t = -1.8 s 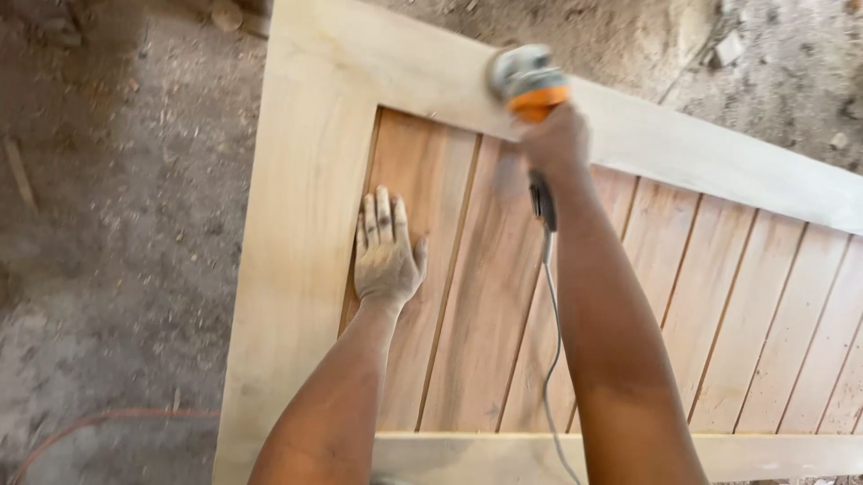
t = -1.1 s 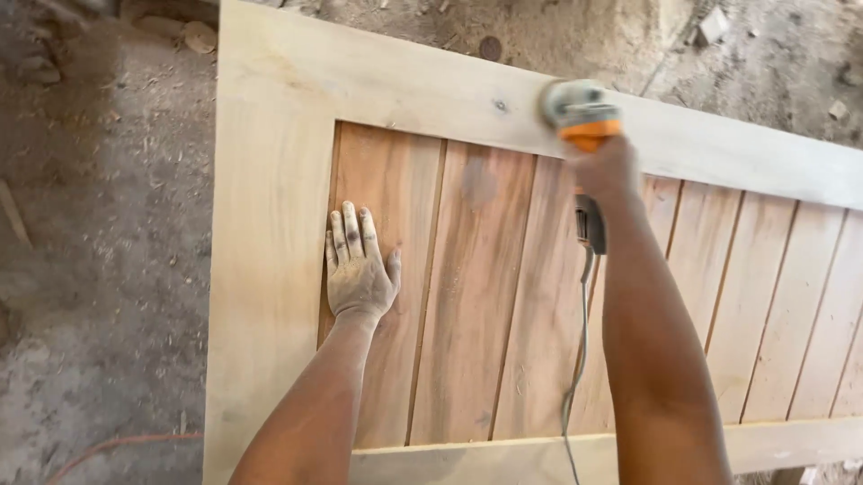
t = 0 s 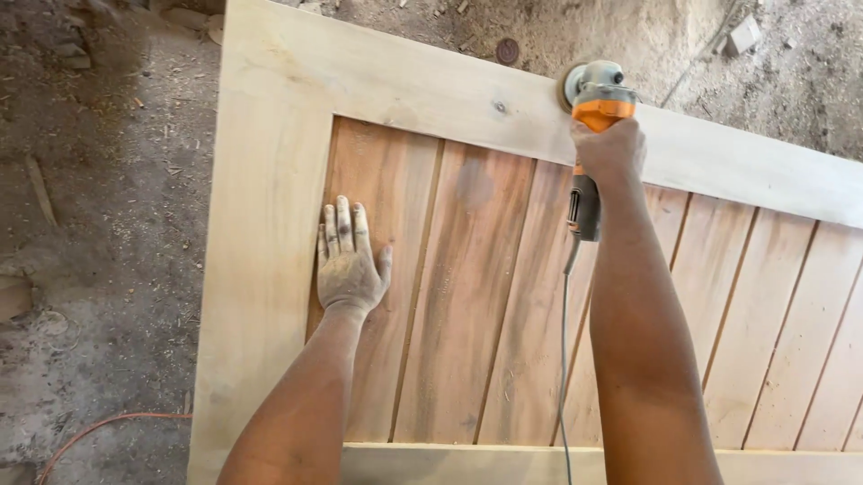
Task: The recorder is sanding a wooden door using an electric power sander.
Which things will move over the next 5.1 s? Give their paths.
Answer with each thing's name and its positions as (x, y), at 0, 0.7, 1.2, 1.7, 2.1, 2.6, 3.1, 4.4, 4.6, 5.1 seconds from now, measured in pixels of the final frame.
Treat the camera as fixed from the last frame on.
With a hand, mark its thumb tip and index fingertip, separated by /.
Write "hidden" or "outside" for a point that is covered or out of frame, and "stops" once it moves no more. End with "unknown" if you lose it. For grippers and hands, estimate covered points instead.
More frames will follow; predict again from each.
orange and grey electric sander: (601, 115) (422, 95) (566, 114) (670, 166) (510, 115) (463, 113) (578, 133) (449, 131) (474, 138) (571, 158)
right hand: (576, 125)/(604, 133) (409, 119)/(442, 105) (541, 132)/(571, 128) (638, 171)/(662, 180) (485, 136)/(515, 138) (448, 141)/(477, 122) (556, 150)/(589, 148) (442, 161)/(471, 132) (465, 168)/(499, 139) (550, 180)/(593, 162)

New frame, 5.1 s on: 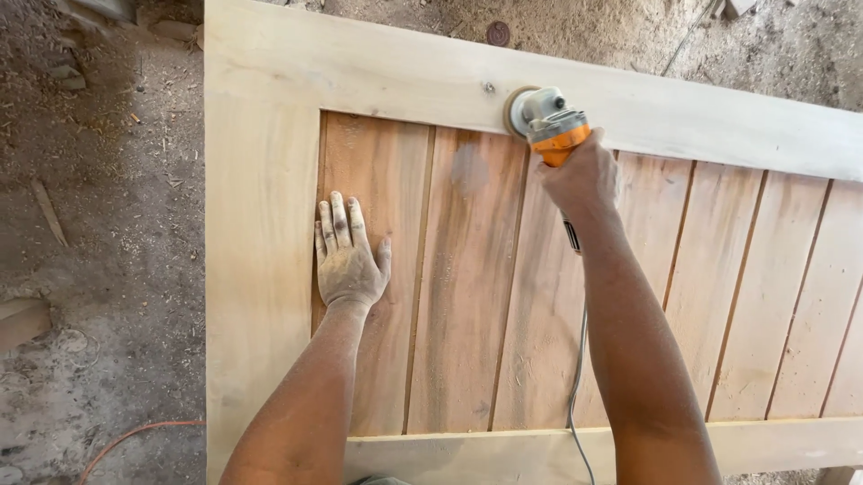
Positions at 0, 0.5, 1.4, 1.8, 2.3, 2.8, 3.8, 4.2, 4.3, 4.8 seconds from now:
orange and grey electric sander: (561, 143) (676, 168) (418, 130) (447, 147) (443, 137) (594, 162) (346, 77) (289, 27) (260, 38) (331, 60)
left hand: (386, 237)/(348, 198) (386, 237)/(348, 199) (365, 250)/(336, 199) (237, 192)/(188, 173) (236, 190)/(215, 187) (239, 188)/(222, 188) (244, 190)/(229, 196) (243, 190)/(236, 203) (241, 189)/(232, 201) (230, 187)/(218, 194)
right hand: (541, 167)/(584, 145) (642, 181)/(689, 178) (397, 151)/(449, 133) (419, 163)/(469, 146) (425, 164)/(472, 144) (566, 176)/(610, 169) (340, 107)/(381, 67) (277, 70)/(310, 31) (267, 67)/(297, 29) (335, 82)/(367, 57)

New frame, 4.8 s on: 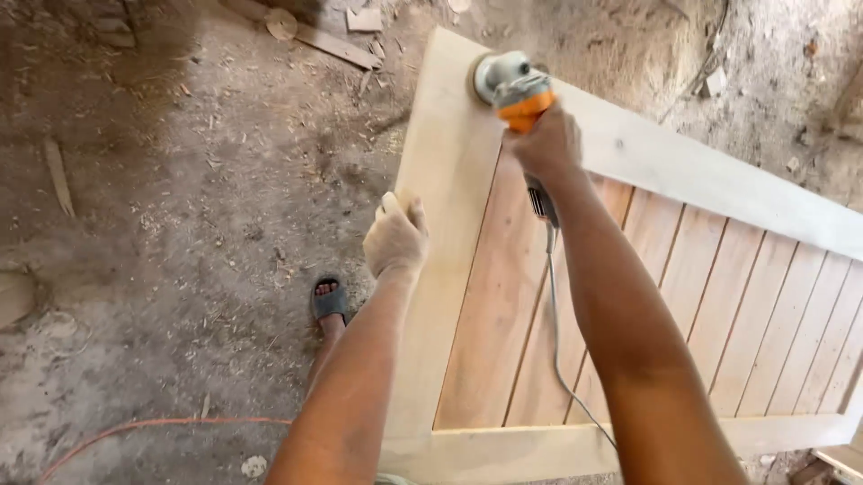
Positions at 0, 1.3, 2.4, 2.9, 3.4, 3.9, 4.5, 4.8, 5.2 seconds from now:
orange and grey electric sander: (526, 109) (506, 120) (572, 141) (507, 91) (506, 71) (592, 120) (539, 169) (498, 189) (574, 477)
left hand: (425, 198)/(398, 200) (424, 196)/(401, 204) (421, 190)/(394, 193) (419, 185)/(399, 195) (419, 190)/(394, 195) (415, 191)/(387, 191) (419, 196)/(395, 198) (378, 189)/(369, 180) (383, 247)/(375, 219)
right hand: (528, 129)/(557, 115) (489, 135)/(524, 114) (538, 159)/(568, 149) (474, 125)/(509, 107) (476, 104)/(505, 88) (559, 128)/(582, 124) (520, 182)/(549, 168) (481, 209)/(510, 194) outside

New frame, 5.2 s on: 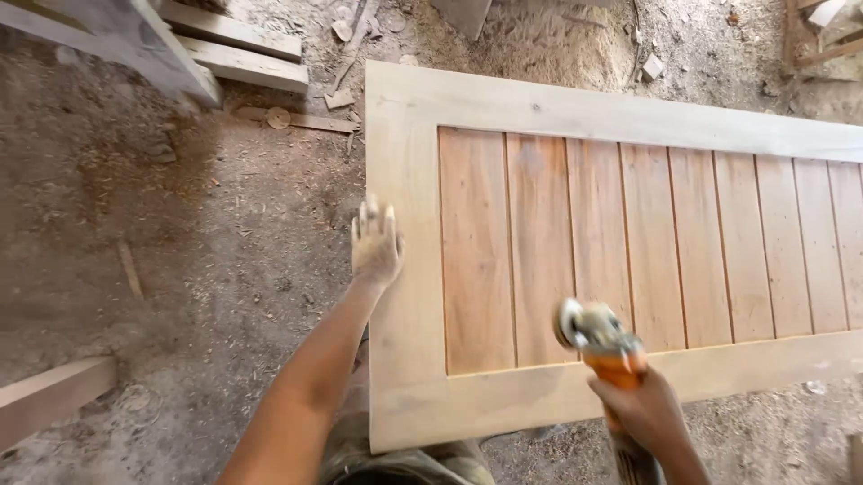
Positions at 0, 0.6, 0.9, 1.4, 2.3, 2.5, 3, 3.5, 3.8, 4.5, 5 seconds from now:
orange and grey electric sander: (615, 364) (641, 467) (592, 440) (457, 415) (435, 426) (442, 440) (455, 413) (429, 395) (418, 427) (419, 403) (449, 423)
left hand: (389, 230)/(375, 210) (336, 379)/(309, 350) (390, 396)/(362, 369) (451, 428)/(455, 415) (361, 446)/(369, 451) (377, 456)/(364, 444) (375, 452)/(366, 449) (375, 454)/(367, 459) (343, 424)/(345, 418) (322, 402)/(327, 396) (318, 398)/(327, 393)
right hand: (596, 384)/(610, 378) (620, 482)/(619, 457) (574, 453)/(571, 434) (442, 441)/(468, 419) (428, 440)/(449, 413) (435, 454)/(455, 425) (442, 429)/(466, 408) (421, 418)/(438, 394) (418, 441)/(432, 414) (414, 428)/(429, 404) (436, 445)/(454, 422)

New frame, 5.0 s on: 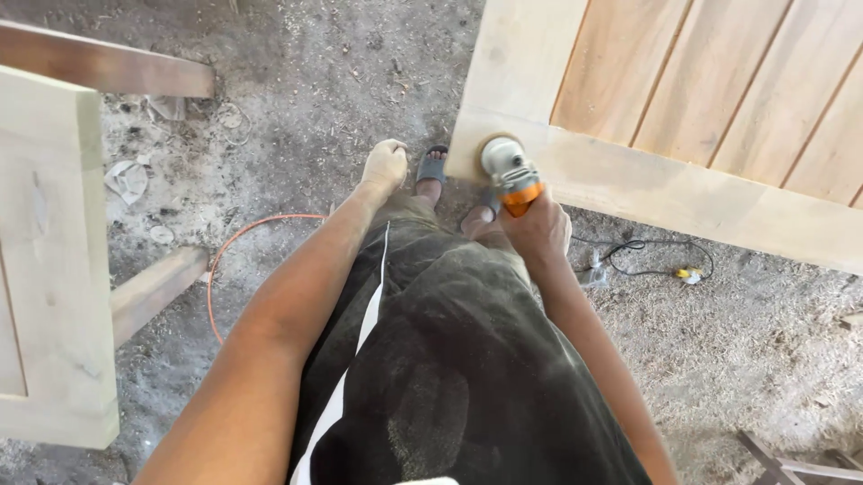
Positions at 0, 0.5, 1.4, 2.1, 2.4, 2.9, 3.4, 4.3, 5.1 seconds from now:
orange and grey electric sander: (520, 197) (518, 208) (563, 219) (507, 191) (516, 201) (563, 189) (559, 196) (487, 166) (563, 209)
left hand: (401, 150)/(409, 154) (428, 131)/(426, 141) (430, 156)/(420, 146) (385, 118)/(402, 126) (385, 116)/(402, 123) (377, 118)/(392, 125) (389, 106)/(402, 111) (366, 100)/(377, 102) (503, 187)/(498, 196)
right hand: (500, 211)/(525, 200) (498, 220)/(522, 202) (532, 226)/(555, 224) (496, 201)/(517, 192) (508, 209)/(527, 198) (543, 200)/(561, 202) (533, 208)/(551, 208) (474, 186)/(493, 180) (546, 218)/(563, 217)

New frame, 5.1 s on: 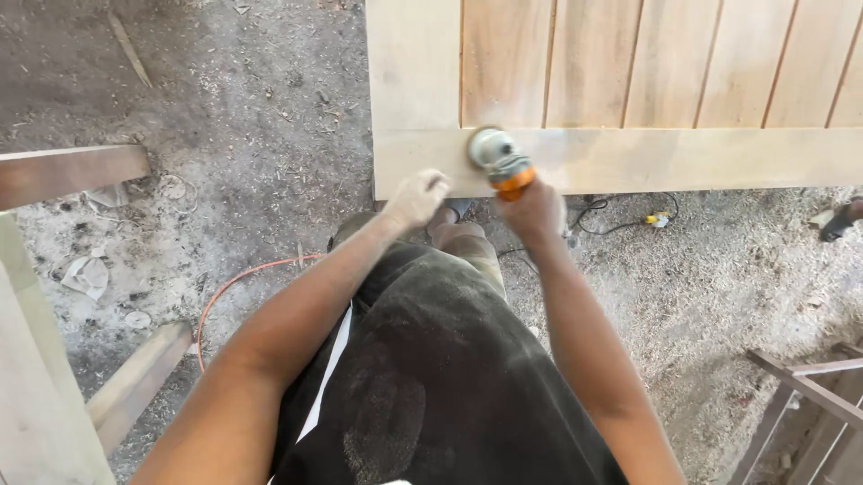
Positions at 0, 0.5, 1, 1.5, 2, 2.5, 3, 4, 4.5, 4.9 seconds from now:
orange and grey electric sander: (514, 183) (515, 205) (576, 209) (623, 209) (566, 202) (590, 194) (557, 215) (530, 219) (544, 236) (619, 233)
left hand: (449, 180)/(448, 189) (523, 206)/(516, 206) (583, 211)/(571, 208) (632, 205)/(613, 211) (571, 197)/(561, 207) (413, 140)/(396, 130) (395, 66)/(374, 76) (392, 65)/(384, 84) (389, 68)/(386, 85) (373, 67)/(370, 84)
right hand: (500, 197)/(517, 190) (507, 218)/(531, 208) (568, 218)/(595, 210) (607, 220)/(633, 217) (549, 223)/(573, 214) (565, 209)/(581, 205) (552, 220)/(565, 208) (519, 231)/(537, 223) (537, 251)/(554, 240) (606, 245)/(621, 237)

